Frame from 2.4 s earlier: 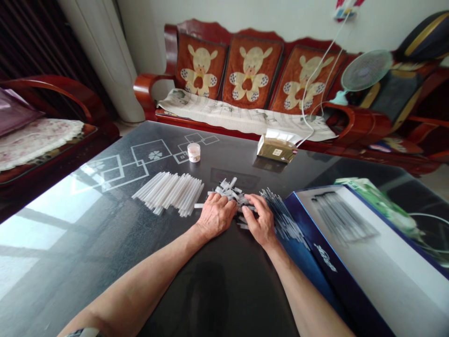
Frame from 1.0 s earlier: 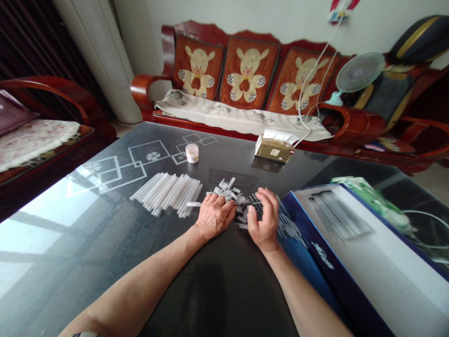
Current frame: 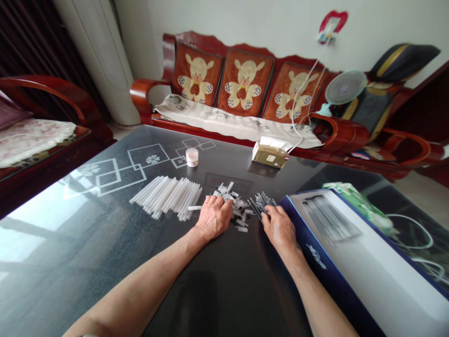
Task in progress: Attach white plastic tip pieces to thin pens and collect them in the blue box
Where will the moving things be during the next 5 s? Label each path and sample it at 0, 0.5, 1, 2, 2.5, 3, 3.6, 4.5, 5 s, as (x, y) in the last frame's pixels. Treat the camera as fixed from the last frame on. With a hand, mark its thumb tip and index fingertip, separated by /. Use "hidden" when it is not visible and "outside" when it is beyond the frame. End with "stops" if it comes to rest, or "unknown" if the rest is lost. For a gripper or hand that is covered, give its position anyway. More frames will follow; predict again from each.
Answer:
translucent white pen: (209, 207) (210, 207) (217, 207) (230, 206) (232, 208) (231, 214) (224, 196) (156, 169) (135, 182)
left hand: (230, 208)/(233, 202) (231, 208)/(232, 204) (233, 210)/(238, 201) (235, 211)/(235, 206) (239, 213)/(235, 214) (242, 208)/(243, 220) (227, 198)/(226, 197) (164, 169)/(165, 172) (148, 178)/(147, 183)
right hand: (265, 212)/(264, 209) (257, 202)/(255, 205) (235, 209)/(236, 206) (247, 203)/(247, 201) (246, 203)/(245, 202) (265, 196)/(261, 193) (231, 218)/(228, 212) (228, 220)/(227, 218) (230, 219)/(229, 217)

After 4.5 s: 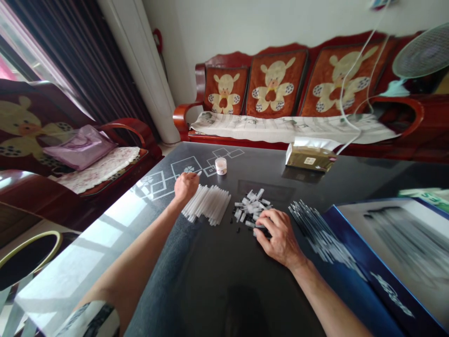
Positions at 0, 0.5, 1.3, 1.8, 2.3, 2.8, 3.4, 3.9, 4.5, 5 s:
translucent white pen: (191, 178) (176, 189) hidden hidden hidden (360, 205) (252, 208) (247, 209) (243, 210) (243, 211)
left hand: (197, 178)/(198, 181) (185, 186)/(184, 191) (251, 208)/(250, 212) (251, 206)/(251, 207) (251, 206)/(250, 209) (255, 212)/(260, 205) (257, 213)/(264, 204) (264, 216)/(263, 212) stops
right hand: (258, 228)/(257, 226) (260, 227)/(259, 226) (263, 225)/(260, 225) (363, 205)/(357, 205) (375, 230)/(375, 232) (360, 185)/(369, 172) (276, 212)/(274, 210) (269, 213)/(269, 217) (270, 216)/(269, 209) (271, 216)/(268, 210)

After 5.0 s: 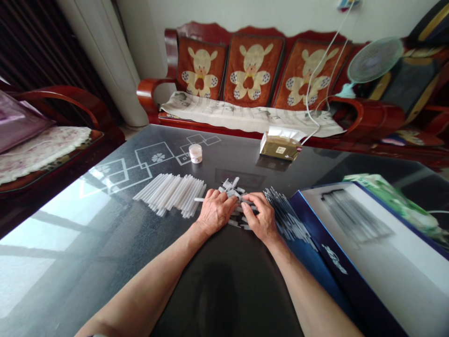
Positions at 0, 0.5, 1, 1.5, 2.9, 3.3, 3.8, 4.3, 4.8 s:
translucent white pen: (218, 200) (219, 200) (219, 199) (218, 200) (213, 200) (211, 199) (233, 201) (245, 200) (233, 202)
left hand: (237, 204)/(235, 200) (237, 205)/(236, 200) (237, 204)/(236, 201) (237, 204)/(235, 200) (235, 204)/(236, 198) (232, 202)/(236, 194) (236, 209)/(246, 207) (238, 210)/(248, 203) (236, 204)/(238, 198)
right hand: (245, 204)/(243, 199) (245, 203)/(242, 202) (246, 204)/(242, 202) (245, 205)/(244, 198) (245, 206)/(239, 203) (288, 208)/(284, 207) (254, 202)/(249, 199) (263, 185)/(263, 186) (246, 197)/(246, 198)

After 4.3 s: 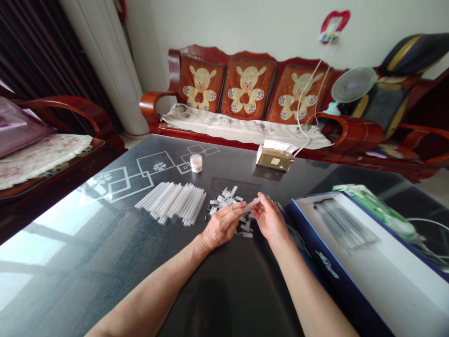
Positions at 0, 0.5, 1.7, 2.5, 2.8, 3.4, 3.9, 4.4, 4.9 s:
translucent white pen: (243, 208) (232, 209) (234, 209) (234, 209) (236, 211) (233, 211) (222, 210) (218, 207) (163, 189)
left hand: (237, 218)/(247, 211) (235, 212)/(237, 206) (237, 211)/(234, 211) (237, 211)/(237, 212) (241, 209)/(237, 220) (237, 211)/(234, 211) (233, 206)/(233, 212) (228, 206)/(228, 204) (179, 178)/(180, 180)
right hand: (260, 194)/(260, 195) (244, 205)/(244, 206) (248, 201)/(245, 202) (249, 203)/(246, 200) (250, 203)/(246, 201) (246, 202)/(246, 204) (266, 197)/(262, 196) (242, 210)/(240, 206) (243, 209)/(241, 208)

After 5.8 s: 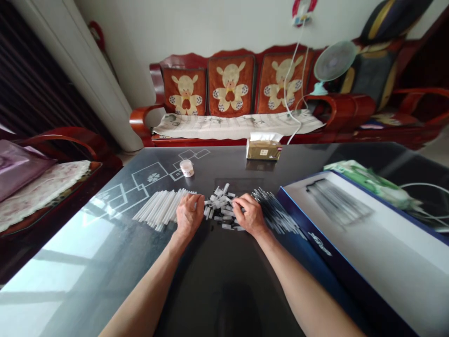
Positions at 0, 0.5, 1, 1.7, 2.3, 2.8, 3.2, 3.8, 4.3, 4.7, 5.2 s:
translucent white pen: hidden hidden hidden (274, 191) (212, 205) (211, 208) (208, 207) (204, 208) (201, 209) (202, 208) (207, 196)
left hand: (202, 197)/(203, 199) (213, 203)/(214, 202) (213, 203)/(215, 204) (215, 206)/(218, 199) (222, 208)/(225, 200) (225, 208)/(226, 203) (223, 207)/(224, 204) (226, 210)/(227, 203) (222, 207)/(222, 205) (224, 209)/(224, 203) (216, 207)/(225, 206)
right hand: (236, 203)/(232, 204) (248, 197)/(241, 193) (313, 201)/(315, 201) (276, 171)/(274, 154) (234, 204)/(231, 202) (232, 206)/(229, 205) (234, 206)/(231, 202) (232, 206)/(230, 208) (235, 207)/(231, 197) (233, 209)/(224, 205) (272, 200)/(265, 195)

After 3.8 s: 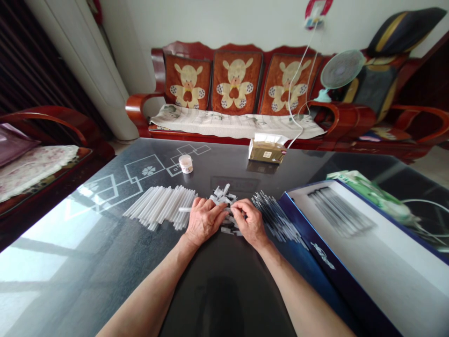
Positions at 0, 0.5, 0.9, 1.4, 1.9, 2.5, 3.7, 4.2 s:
translucent white pen: (203, 209) (199, 209) (201, 209) (207, 196) (208, 207) (232, 201) (224, 205) (227, 209)
left hand: (226, 212)/(228, 205) (223, 209)/(222, 206) (224, 211)/(225, 205) (216, 209)/(226, 209) (215, 206)/(217, 210) (221, 207)/(224, 204) (225, 210)/(224, 210) (231, 209)/(228, 218)
right hand: (234, 209)/(231, 211) (237, 211)/(234, 200) (234, 212)/(224, 207) (275, 205)/(267, 199) (260, 203)/(256, 194) (250, 196)/(251, 193) (233, 200)/(233, 200) (237, 201)/(234, 200)

